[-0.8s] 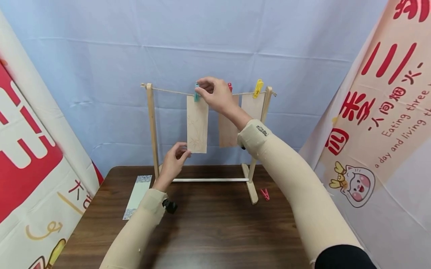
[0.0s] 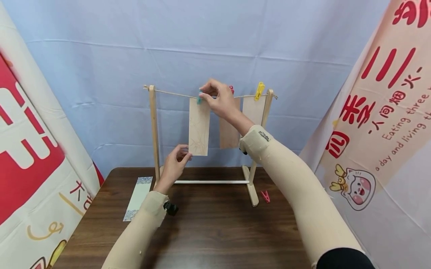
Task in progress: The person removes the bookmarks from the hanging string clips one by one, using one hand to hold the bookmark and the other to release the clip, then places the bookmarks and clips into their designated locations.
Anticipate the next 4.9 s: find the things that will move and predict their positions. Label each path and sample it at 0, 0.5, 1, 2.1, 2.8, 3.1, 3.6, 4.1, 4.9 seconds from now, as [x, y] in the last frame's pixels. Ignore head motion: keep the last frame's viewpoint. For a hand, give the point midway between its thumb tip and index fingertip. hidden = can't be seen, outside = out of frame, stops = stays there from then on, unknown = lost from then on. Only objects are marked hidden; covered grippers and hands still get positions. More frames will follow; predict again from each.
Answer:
pale wooden bookmark: [199, 127] [198, 127] [196, 128] [193, 133] [190, 136] [189, 138] [187, 140] [186, 144] [184, 148]
light blue clothespin: [200, 98] [199, 97] [200, 95] [203, 93] [204, 102] [204, 108] [207, 116] [210, 126] [214, 139]
left hand: [196, 151] [196, 151] [194, 152] [192, 157] [189, 160] [188, 161] [187, 163] [186, 167] [184, 172]
right hand: [205, 93] [205, 94] [205, 92] [209, 94] [211, 102] [212, 108] [214, 116] [216, 126] [220, 139]

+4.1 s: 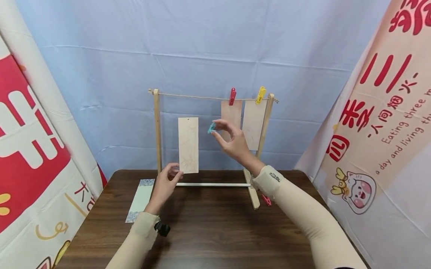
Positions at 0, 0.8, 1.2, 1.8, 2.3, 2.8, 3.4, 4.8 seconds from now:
pale wooden bookmark: [189, 146] [187, 150] [186, 153] [184, 158] [181, 162] [177, 168] [172, 172] [150, 184]
light blue clothespin: [212, 129] [216, 141] [220, 147] [225, 153] [229, 158] [235, 164] [243, 170] [260, 177]
left hand: [188, 169] [186, 173] [184, 176] [182, 181] [179, 185] [174, 190] [169, 194] [146, 207]
right hand: [218, 128] [223, 141] [225, 147] [229, 153] [233, 160] [239, 166] [248, 171] [265, 177]

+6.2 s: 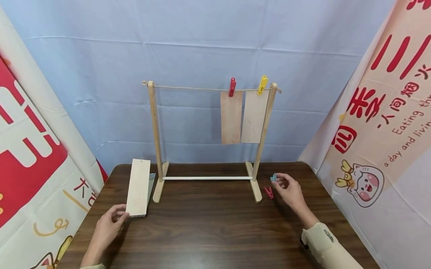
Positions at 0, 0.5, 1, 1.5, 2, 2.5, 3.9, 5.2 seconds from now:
pale wooden bookmark: [138, 188] [138, 191] [139, 192] [139, 193] [139, 195] [139, 198] stops
light blue clothespin: [274, 179] [275, 182] [275, 186] [275, 188] [275, 189] [276, 190] [275, 191] hidden
right hand: [279, 178] [281, 181] [281, 185] [282, 187] [281, 188] [281, 189] [281, 190] [279, 181]

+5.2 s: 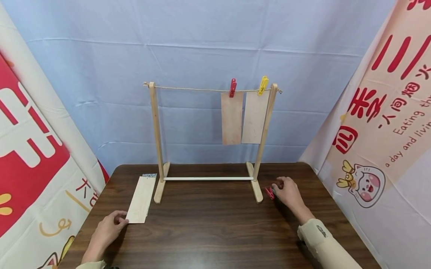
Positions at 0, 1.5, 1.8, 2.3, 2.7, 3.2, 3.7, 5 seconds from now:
left hand: [133, 216] [138, 209] [141, 206] [148, 202] [153, 199] [160, 196] [165, 193] [178, 189]
right hand: [280, 182] [274, 177] [273, 176] [271, 175] [270, 174] [268, 174] [266, 173] [260, 171]

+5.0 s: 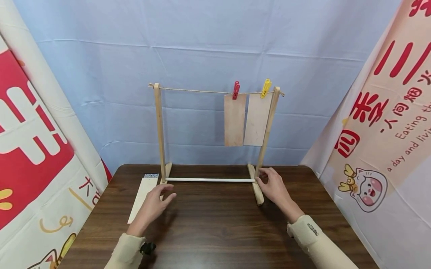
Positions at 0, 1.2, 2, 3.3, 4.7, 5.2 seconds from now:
left hand: [180, 189] [189, 183] [192, 179] [201, 171] [209, 162] [212, 161]
right hand: [262, 173] [255, 170] [252, 166] [249, 157] [249, 144] [248, 138]

